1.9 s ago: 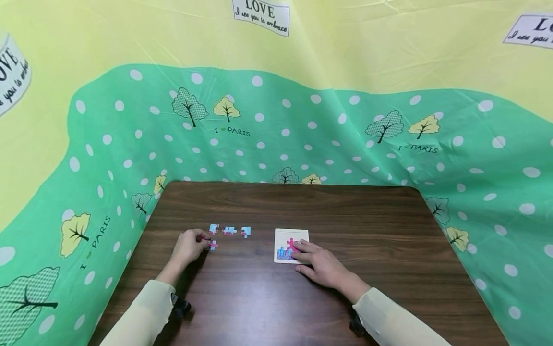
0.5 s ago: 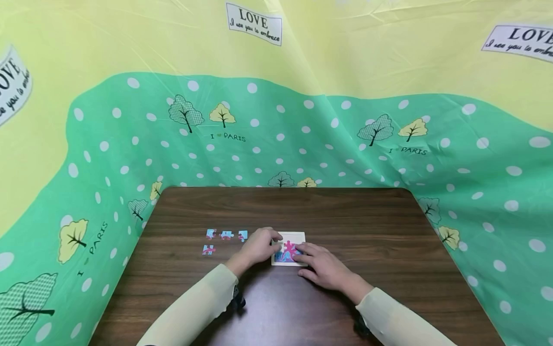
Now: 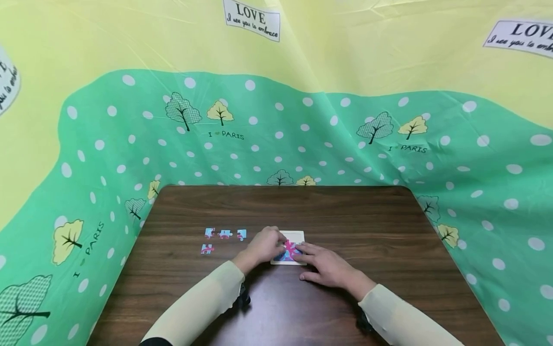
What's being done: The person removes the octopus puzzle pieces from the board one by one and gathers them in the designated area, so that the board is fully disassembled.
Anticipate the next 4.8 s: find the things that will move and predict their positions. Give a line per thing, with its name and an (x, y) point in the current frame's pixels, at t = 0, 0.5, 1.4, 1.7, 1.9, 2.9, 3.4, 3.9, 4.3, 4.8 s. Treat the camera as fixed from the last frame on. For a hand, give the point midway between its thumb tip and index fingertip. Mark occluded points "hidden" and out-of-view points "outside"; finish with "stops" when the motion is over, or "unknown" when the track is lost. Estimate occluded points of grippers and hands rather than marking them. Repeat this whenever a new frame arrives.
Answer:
pink octopus puzzle piece: (289, 247) (290, 246) (291, 246) (292, 246) (291, 245) (254, 246) (233, 248) (224, 250) stops
left hand: (294, 246) (294, 246) (297, 244) (297, 244) (296, 243) (260, 244) (238, 245) (229, 248) (227, 249) (236, 248)

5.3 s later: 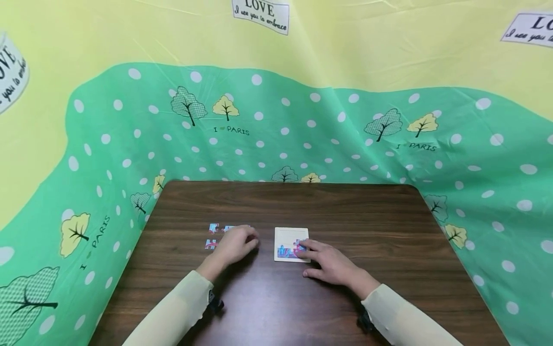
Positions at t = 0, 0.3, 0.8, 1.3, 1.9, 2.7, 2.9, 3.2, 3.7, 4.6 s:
light blue and pink puzzle piece: (300, 243) (300, 243) (300, 243) (300, 243) (302, 243) (300, 242) (298, 241) (288, 241) (260, 240) (245, 245)
left hand: (266, 241) (286, 241) (302, 241) (304, 244) (306, 244) (306, 243) (303, 241) (293, 240) (264, 239) (249, 244)

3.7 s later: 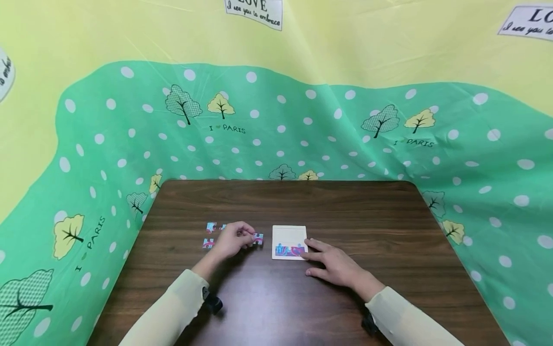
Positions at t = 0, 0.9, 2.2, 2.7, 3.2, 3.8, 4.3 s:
light blue and pink puzzle piece: (257, 239) (243, 244) hidden hidden (241, 245) stops
left hand: (262, 238) (247, 243) (261, 244) (277, 247) (285, 248) (287, 251) (286, 253)
right hand: (312, 265) (311, 265) (311, 265) (304, 264) (299, 266) stops

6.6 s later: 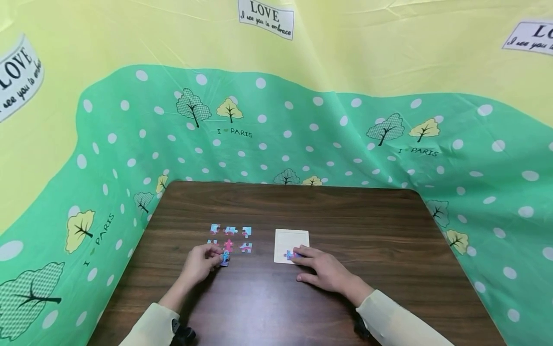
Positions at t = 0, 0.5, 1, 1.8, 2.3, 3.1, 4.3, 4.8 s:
blue corner puzzle piece: (225, 258) (210, 259) stops
left hand: (228, 258) (213, 259) (212, 261) (247, 250) (286, 248) (296, 256) (297, 253) (292, 253)

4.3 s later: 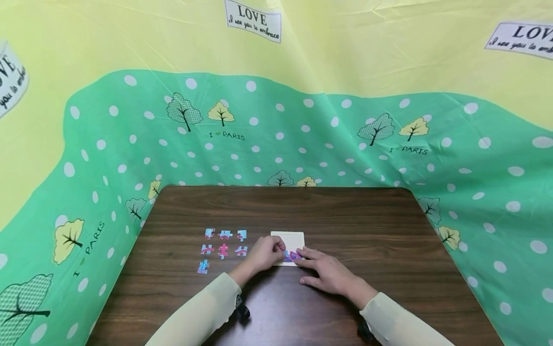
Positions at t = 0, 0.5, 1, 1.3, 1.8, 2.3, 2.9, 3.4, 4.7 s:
blue and purple edge puzzle piece: (288, 257) (284, 256) (258, 259) (240, 260) (223, 265) stops
left hand: (292, 254) (287, 255) (261, 258) (243, 260) (226, 263) (226, 265) (228, 267) (251, 252) (303, 256)

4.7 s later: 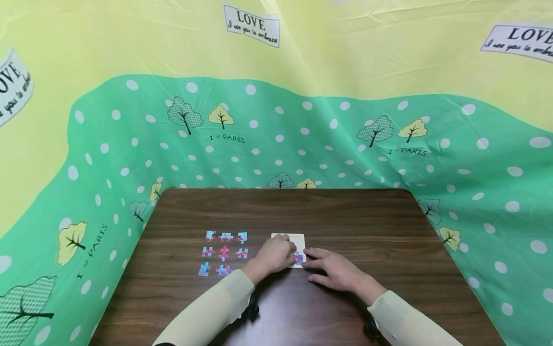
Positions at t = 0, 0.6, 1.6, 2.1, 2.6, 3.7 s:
purple corner puzzle piece: (298, 259) (299, 259) (299, 259) (300, 258) (277, 265) (242, 269)
left hand: (303, 257) (303, 258) (302, 257) (304, 257) (283, 262) (246, 267)

